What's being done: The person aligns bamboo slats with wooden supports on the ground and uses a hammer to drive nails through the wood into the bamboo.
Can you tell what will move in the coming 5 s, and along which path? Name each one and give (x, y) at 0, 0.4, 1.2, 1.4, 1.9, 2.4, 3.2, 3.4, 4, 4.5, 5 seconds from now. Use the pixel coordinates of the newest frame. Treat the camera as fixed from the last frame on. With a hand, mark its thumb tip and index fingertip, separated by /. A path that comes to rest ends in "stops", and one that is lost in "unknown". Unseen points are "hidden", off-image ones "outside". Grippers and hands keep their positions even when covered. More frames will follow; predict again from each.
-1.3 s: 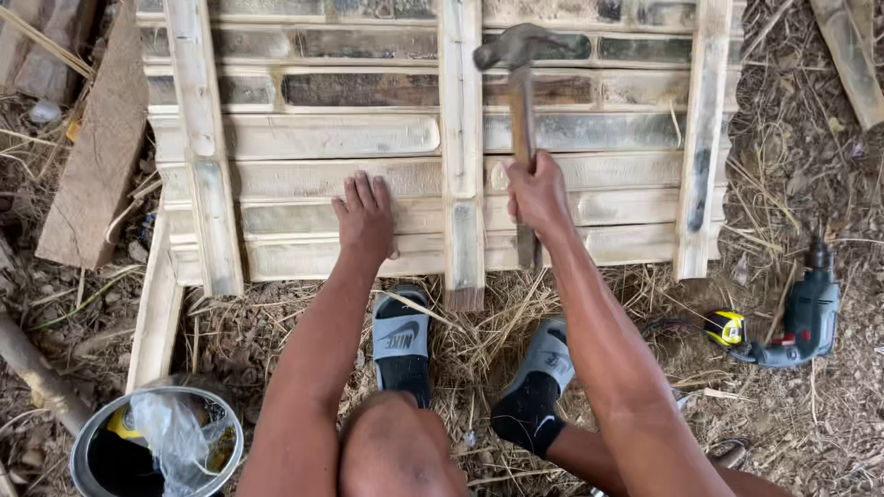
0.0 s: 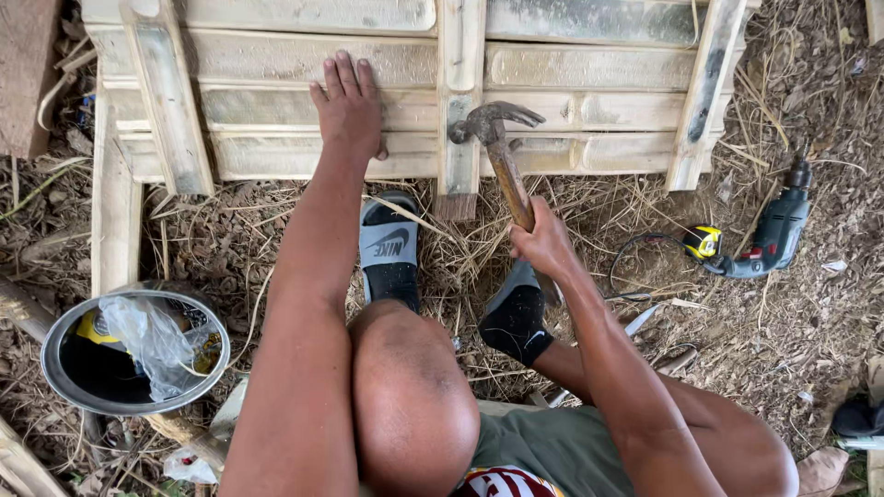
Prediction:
claw hammer with wooden handle: (510, 182) (581, 159) (531, 147) (545, 139) (550, 206) (573, 201) (475, 223) (487, 219) (558, 132) (483, 137) (502, 44)
left hand: (383, 155)/(358, 59) (380, 158)/(358, 61) (380, 160)/(358, 62) (378, 159)/(356, 61) (388, 163)/(356, 66) (382, 167)/(357, 66) (379, 156)/(359, 63) (376, 157)/(359, 71) (380, 151)/(362, 64) (371, 153)/(356, 62) (365, 151)/(346, 59)
right hand: (514, 225)/(524, 212) (535, 191)/(545, 190) (517, 199)/(531, 202) (514, 185)/(531, 184) (524, 228)/(530, 230) (536, 229)/(544, 232) (479, 258)/(488, 243) (489, 257)/(502, 241) (537, 190)/(547, 186) (470, 171)/(483, 173) (477, 89)/(491, 70)

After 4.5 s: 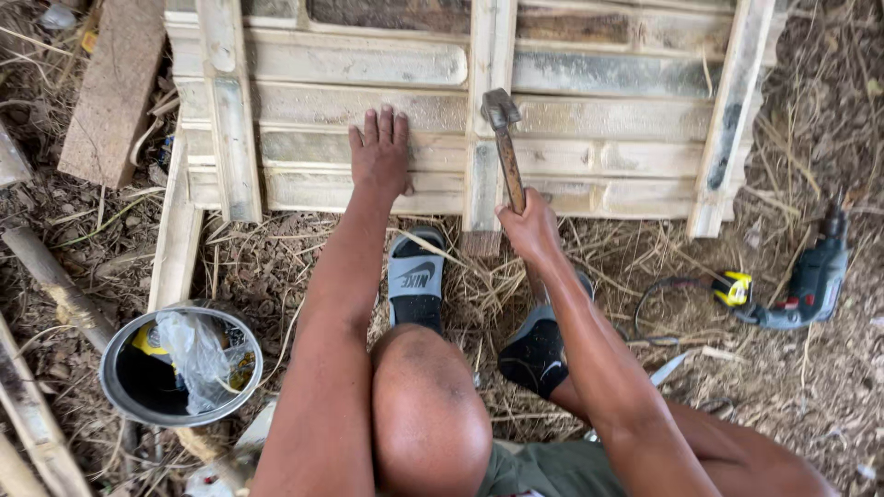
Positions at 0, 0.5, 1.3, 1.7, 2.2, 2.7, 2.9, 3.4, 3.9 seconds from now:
claw hammer with wooden handle: (512, 177) (530, 94) (547, 287) (542, 296) (551, 293) (542, 288) (538, 286) (528, 280) (528, 280)
bamboo slat panel: (470, 94) (470, 94) (470, 94) (470, 94) (470, 94) (470, 94) (470, 94) (481, 62) (563, 78)
left hand: (408, 189)/(399, 110) (402, 187)/(391, 108) (423, 258)/(402, 219) (413, 296)/(394, 283) (402, 298)/(372, 276) (372, 208)/(375, 224) (358, 175)/(374, 180) (353, 154)/(363, 149) (387, 154)/(386, 145)
right hand: (499, 207)/(511, 209) (507, 133)/(520, 116) (539, 308)/(546, 311) (544, 329)/(551, 316) (560, 328)/(572, 308) (553, 327)/(567, 308) (551, 318)/(560, 301) (553, 281)/(569, 264) (586, 267)/(609, 248)

